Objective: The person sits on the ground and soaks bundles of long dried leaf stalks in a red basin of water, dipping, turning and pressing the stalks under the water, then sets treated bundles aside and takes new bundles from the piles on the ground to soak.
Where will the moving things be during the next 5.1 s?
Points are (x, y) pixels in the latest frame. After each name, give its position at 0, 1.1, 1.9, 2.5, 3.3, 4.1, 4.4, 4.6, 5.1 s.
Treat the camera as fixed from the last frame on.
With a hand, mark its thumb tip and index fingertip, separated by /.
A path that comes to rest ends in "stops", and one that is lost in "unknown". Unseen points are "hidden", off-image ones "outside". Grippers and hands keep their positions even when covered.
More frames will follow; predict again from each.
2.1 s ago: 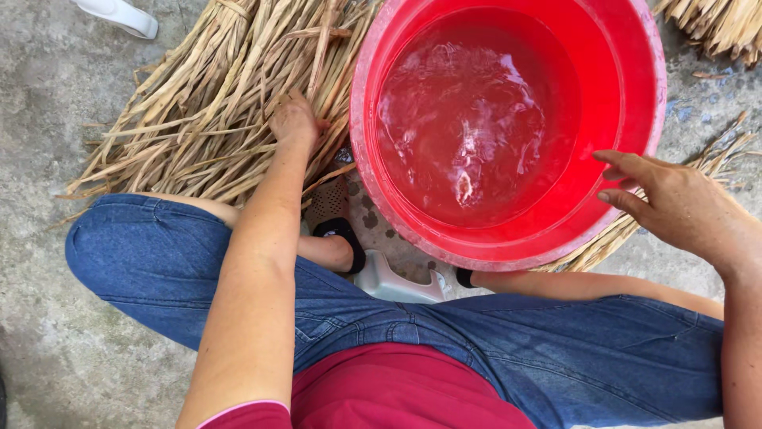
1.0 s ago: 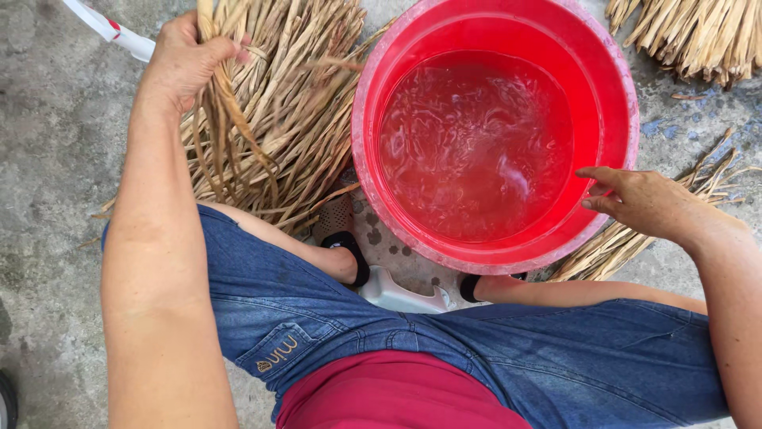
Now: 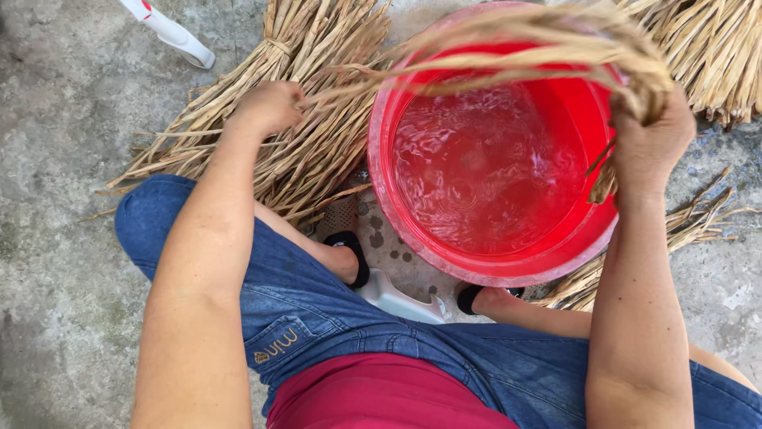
bunch of dried leaf stalks: (512, 50) (476, 132) (481, 133) (500, 197) (484, 150) (455, 118) (495, 189) (496, 191) (456, 130)
left hand: (298, 120)/(300, 104) (453, 206)/(437, 184) (468, 172)/(467, 187) (449, 235)/(443, 243) (449, 213)/(440, 223) (434, 178)/(431, 191) (443, 227)/(436, 237) (431, 219)/(432, 224) (412, 191)/(408, 203)
right hand: (615, 99)/(628, 86) (476, 183)/(488, 187) (478, 158)/(447, 166) (499, 171)/(492, 169) (464, 149)/(460, 152) (425, 145)/(421, 146) (508, 152)/(500, 154) (558, 163)/(534, 158) (420, 144)/(414, 145)

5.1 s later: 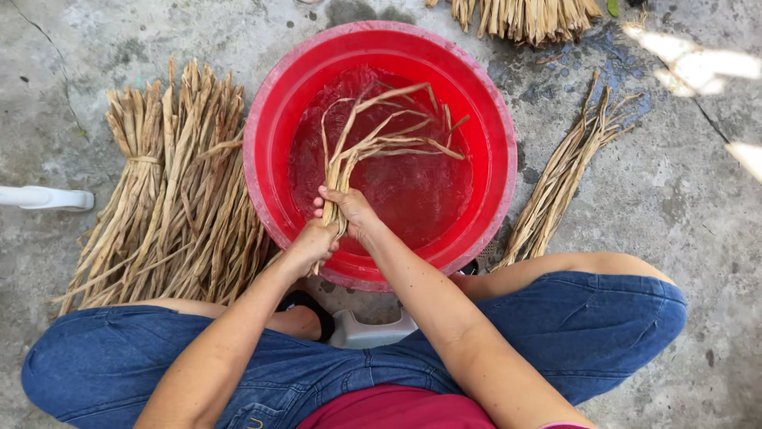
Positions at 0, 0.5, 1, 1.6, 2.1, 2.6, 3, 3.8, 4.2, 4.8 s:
bunch of dried leaf stalks: (351, 155) (380, 171) (395, 177) (366, 139) (364, 148) (364, 146) (366, 151) (377, 157) (388, 196) (400, 208)
left hand: (340, 225)/(343, 237) (323, 230)/(329, 236) (379, 255)/(380, 267) (363, 225)/(358, 214) (365, 225)/(357, 220) (368, 221)/(360, 215) (375, 224)/(372, 212) (386, 227)/(382, 239) (336, 256)/(338, 257) (369, 264)/(366, 280)
right hand: (325, 182)/(321, 185) (489, 138)/(452, 129) (383, 157)/(380, 161) (364, 188)/(370, 186) (358, 204)/(360, 207) (373, 206)/(375, 203) (370, 206)/(370, 203) (358, 175)/(357, 179) (451, 140)/(435, 139) (417, 161)/(404, 161)

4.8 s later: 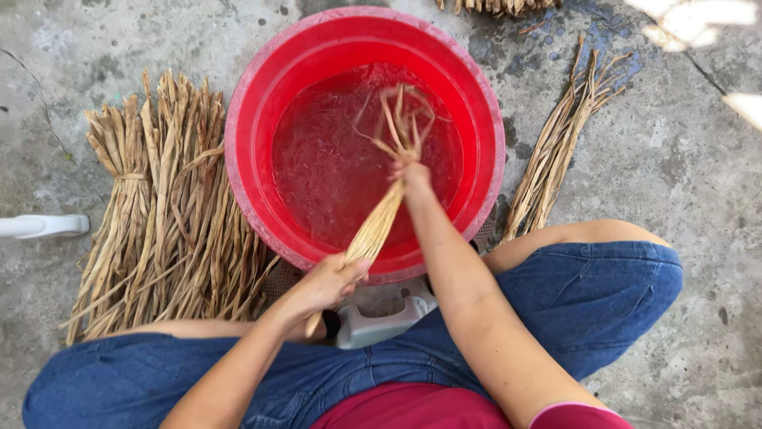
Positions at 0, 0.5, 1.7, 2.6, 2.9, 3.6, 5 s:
bunch of dried leaf stalks: (393, 197) (329, 143) (339, 140) (346, 148) (382, 194) (350, 136) (332, 134)
left hand: (366, 256)/(365, 272) (318, 202)/(325, 213) (312, 215)/(324, 217) (334, 223)/(344, 233) (361, 272)/(356, 296) (363, 219)/(361, 217) (331, 155)/(358, 173)
right hand: (405, 147)/(393, 148) (360, 135)/(336, 144) (417, 116)/(377, 127) (368, 122)/(348, 135) (383, 148)/(376, 148) (330, 191)/(338, 195) (333, 169)/(339, 158)

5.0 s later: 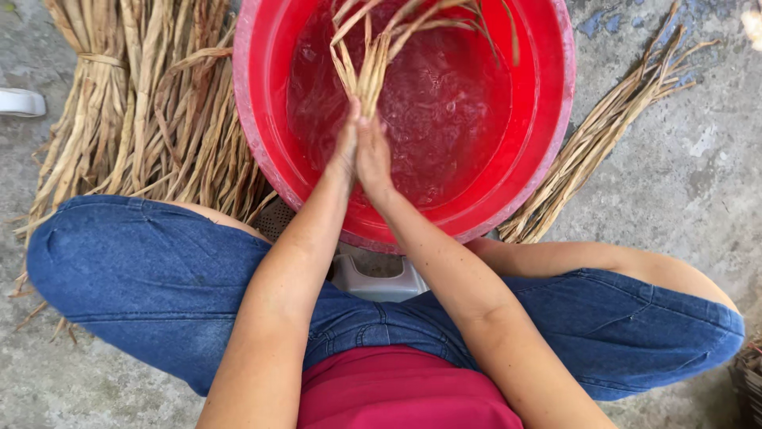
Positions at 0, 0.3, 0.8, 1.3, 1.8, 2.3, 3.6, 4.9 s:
bunch of dried leaf stalks: (369, 72) (381, 80) (372, 86) (365, 83) (345, 71) (359, 79) (355, 82) (676, 230)
left hand: (362, 97)/(384, 120) (382, 114)/(403, 120) (399, 129)/(403, 135) (421, 195)/(419, 189) (359, 104)/(382, 101) (375, 108)/(398, 118) (396, 133)/(396, 135) (329, 98)/(335, 100)
right hand: (365, 117)/(370, 102) (408, 107)/(412, 94) (400, 115)/(402, 112) (375, 125)/(384, 114) (361, 106)/(372, 87) (380, 109)/(385, 90) (378, 188)/(381, 192) (658, 193)/(656, 193)

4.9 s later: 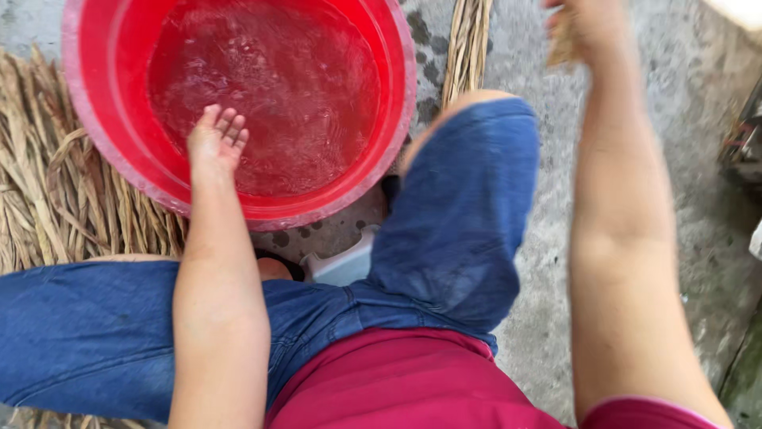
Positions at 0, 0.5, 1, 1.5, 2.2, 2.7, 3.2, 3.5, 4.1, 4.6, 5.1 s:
bunch of dried leaf stalks: (564, 33) (469, 84) (468, 19) hidden hidden hidden hidden hidden hidden hidden hidden
bunch of dried leaf stalks: hidden hidden hidden hidden (44, 170) outside outside outside outside outside outside
left hand: (210, 101)/(219, 102) (162, 100)/(173, 96) outside (77, 197)/(28, 188) (82, 202)/(58, 205) outside outside (137, 64)/(128, 16) outside (40, 118)/(2, 96) (75, 100)/(62, 88)
right hand: (532, 13)/(532, 15) (452, 125)/(467, 114) outside outside outside outside (190, 136)/outside (197, 54)/(154, 16) outside outside outside

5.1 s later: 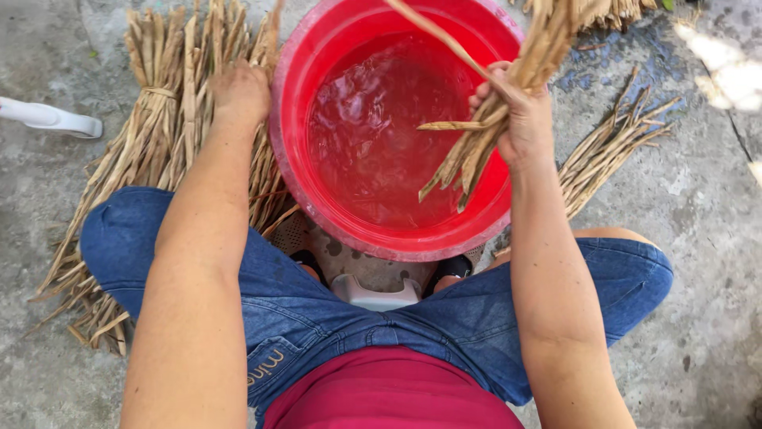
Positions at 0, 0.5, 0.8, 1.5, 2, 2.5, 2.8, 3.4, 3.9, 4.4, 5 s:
bunch of dried leaf stalks: (536, 66) (427, 97) (401, 97) (400, 111) (413, 115) (408, 112) (380, 103) (404, 104) (395, 113) (376, 114) (411, 133)
left hand: (258, 82)/(255, 68) (355, 102)/(356, 94) (403, 165)/(399, 170) (388, 172)/(382, 178) (400, 154)/(412, 166) (397, 155)/(411, 170) (379, 144)/(397, 159) (392, 188)/(380, 188) (380, 135)/(390, 148) (378, 116)/(399, 131) (415, 137)/(412, 154)
right hand: (493, 76)/(493, 70) (457, 133)/(464, 141) (395, 169)/(396, 166) (418, 167)/(422, 169) (415, 149)/(420, 143) (412, 152)/(413, 145) (389, 154)/(394, 145) (392, 145)/(408, 151) (382, 137)/(386, 134) (387, 130)/(387, 120) (416, 113)/(402, 118)

